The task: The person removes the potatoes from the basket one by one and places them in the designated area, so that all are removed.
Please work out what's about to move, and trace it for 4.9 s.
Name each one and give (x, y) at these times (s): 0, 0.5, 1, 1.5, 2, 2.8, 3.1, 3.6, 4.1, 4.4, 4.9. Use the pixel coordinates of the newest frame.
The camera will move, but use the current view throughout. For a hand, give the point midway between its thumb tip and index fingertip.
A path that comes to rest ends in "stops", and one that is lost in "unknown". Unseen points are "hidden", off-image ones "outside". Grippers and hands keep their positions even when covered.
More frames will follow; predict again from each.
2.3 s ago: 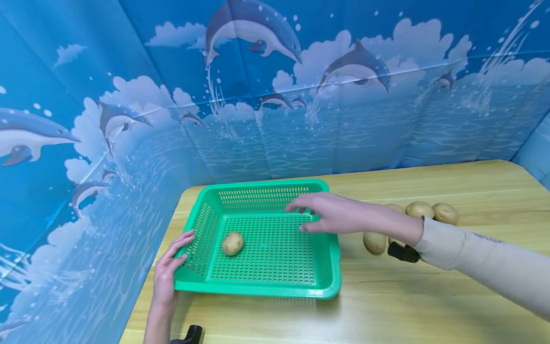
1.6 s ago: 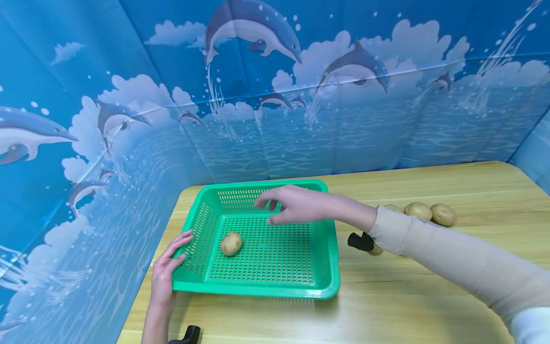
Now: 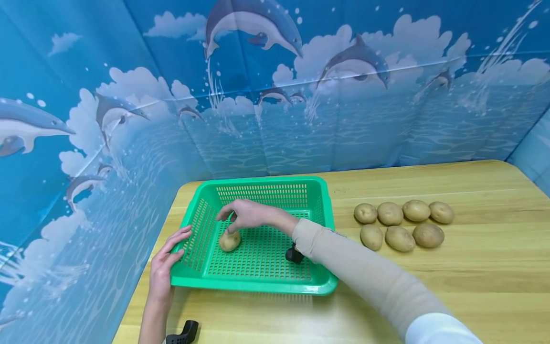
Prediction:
potato: (229, 240) (229, 240) (229, 239) (230, 235) (230, 237) (231, 237) (229, 231) (226, 222) (221, 208) (217, 203) (219, 195)
right hand: (230, 228) (235, 237) (236, 242) (237, 239) (238, 239) (238, 238) (236, 233) (234, 223) (228, 212) (222, 205) (226, 197)

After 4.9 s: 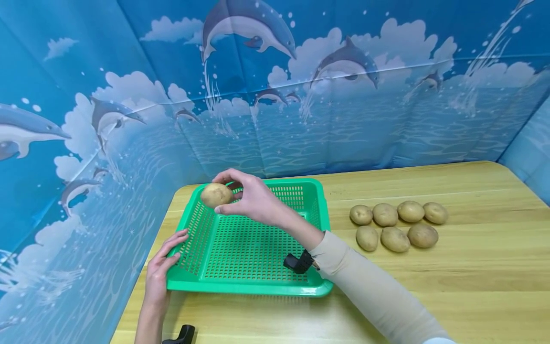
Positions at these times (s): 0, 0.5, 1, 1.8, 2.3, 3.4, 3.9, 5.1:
potato: (217, 196) (223, 195) (236, 197) (287, 214) (311, 222) (367, 221) (397, 226) (446, 223)
right hand: (223, 197) (229, 197) (242, 200) (292, 217) (317, 227) (373, 226) (402, 230) (452, 220)

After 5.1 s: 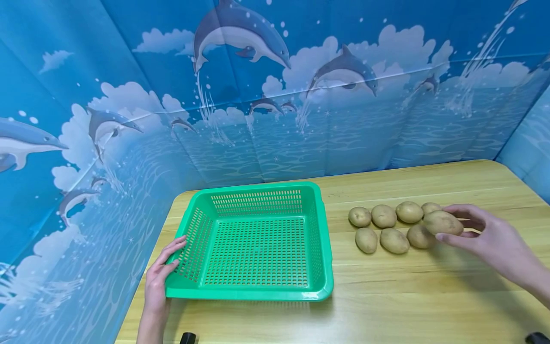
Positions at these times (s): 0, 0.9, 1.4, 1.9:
potato: (443, 225) (454, 236) stops
right hand: (448, 221) (461, 233) stops

